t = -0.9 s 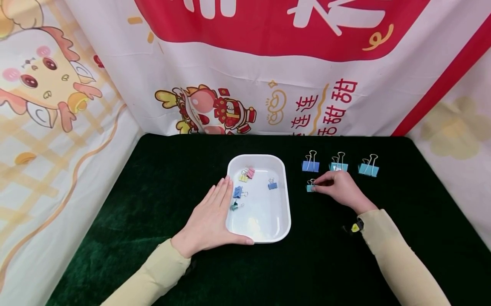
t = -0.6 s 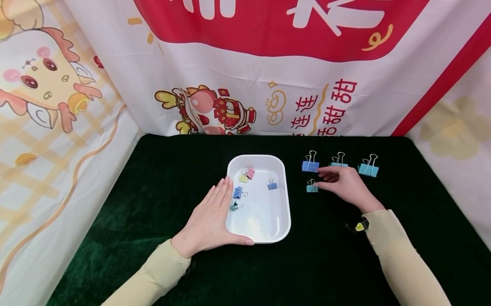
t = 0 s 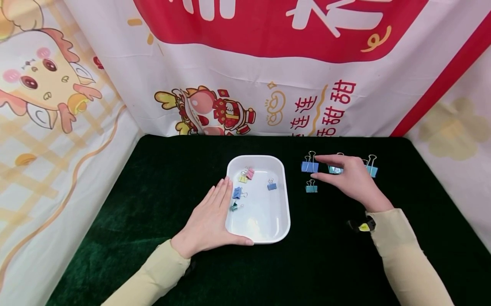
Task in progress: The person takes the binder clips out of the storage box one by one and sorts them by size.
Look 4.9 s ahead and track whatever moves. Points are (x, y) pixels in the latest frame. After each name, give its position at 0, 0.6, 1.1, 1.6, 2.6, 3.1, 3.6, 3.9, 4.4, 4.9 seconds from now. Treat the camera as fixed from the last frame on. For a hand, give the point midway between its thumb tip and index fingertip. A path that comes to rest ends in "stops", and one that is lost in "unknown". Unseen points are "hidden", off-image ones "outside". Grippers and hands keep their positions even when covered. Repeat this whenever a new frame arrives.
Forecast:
pink binder clip: (249, 174) (249, 174) (249, 174) (249, 174) (249, 175) (250, 183) (251, 187) (251, 183) (259, 172) (288, 159)
right hand: (309, 167) (291, 168) (266, 173) (251, 173) (245, 177) (246, 183) (249, 189) (248, 186) (259, 176) (287, 161)

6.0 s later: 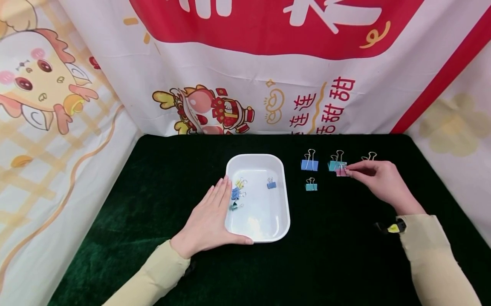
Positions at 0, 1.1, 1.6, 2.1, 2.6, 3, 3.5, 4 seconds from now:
pink binder clip: (342, 171) (341, 186) stops
right hand: (342, 171) (342, 184) (343, 182) (341, 170) (321, 169) (298, 174) (270, 182) (250, 175)

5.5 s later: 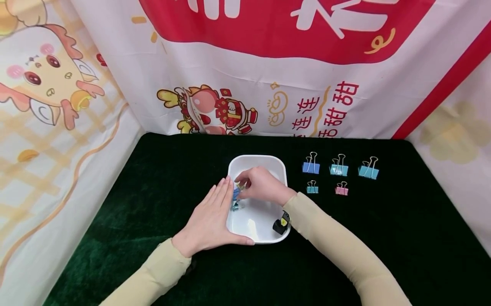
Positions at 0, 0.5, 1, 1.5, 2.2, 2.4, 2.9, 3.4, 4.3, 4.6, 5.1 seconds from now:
medium blue binder clip: (237, 195) (237, 195) (239, 195) (241, 189) (265, 170) (275, 169) (309, 169) (345, 175) (380, 194) stops
right hand: (233, 190) (232, 192) (232, 196) (234, 188) (257, 171) (267, 171) (300, 170) (336, 176) (372, 187) (378, 186) (378, 190)

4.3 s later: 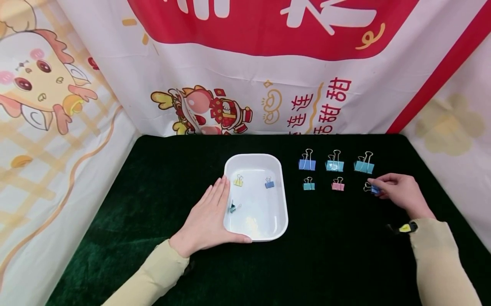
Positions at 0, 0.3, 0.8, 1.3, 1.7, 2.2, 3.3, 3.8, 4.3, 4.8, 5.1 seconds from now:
right hand: (368, 182) (373, 181) (373, 185) (366, 186) (368, 185) (354, 172) (254, 189) (239, 199) (234, 205) (235, 207) (236, 209)

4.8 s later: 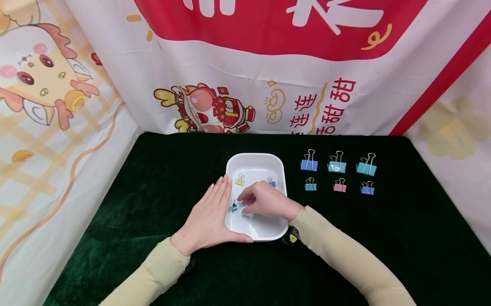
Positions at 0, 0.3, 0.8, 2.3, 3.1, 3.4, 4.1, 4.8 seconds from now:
small teal binder clip: (233, 207) (233, 207) (233, 210) (265, 184) (303, 177) (313, 176) (323, 183) (317, 204)
right hand: (236, 207) (238, 209) (238, 208) (261, 185) (300, 175) (310, 173) (319, 181) (314, 199)

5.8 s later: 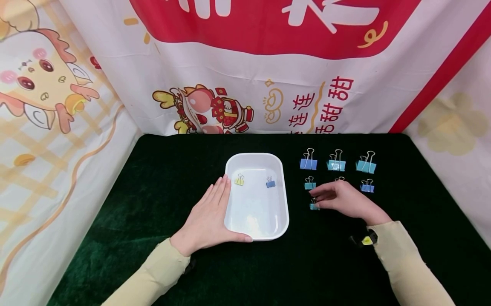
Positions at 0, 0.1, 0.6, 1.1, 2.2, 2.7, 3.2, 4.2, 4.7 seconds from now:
right hand: (309, 198) (309, 197) (305, 187) (288, 183) (253, 184) (245, 173) (236, 161) (235, 174) (235, 176)

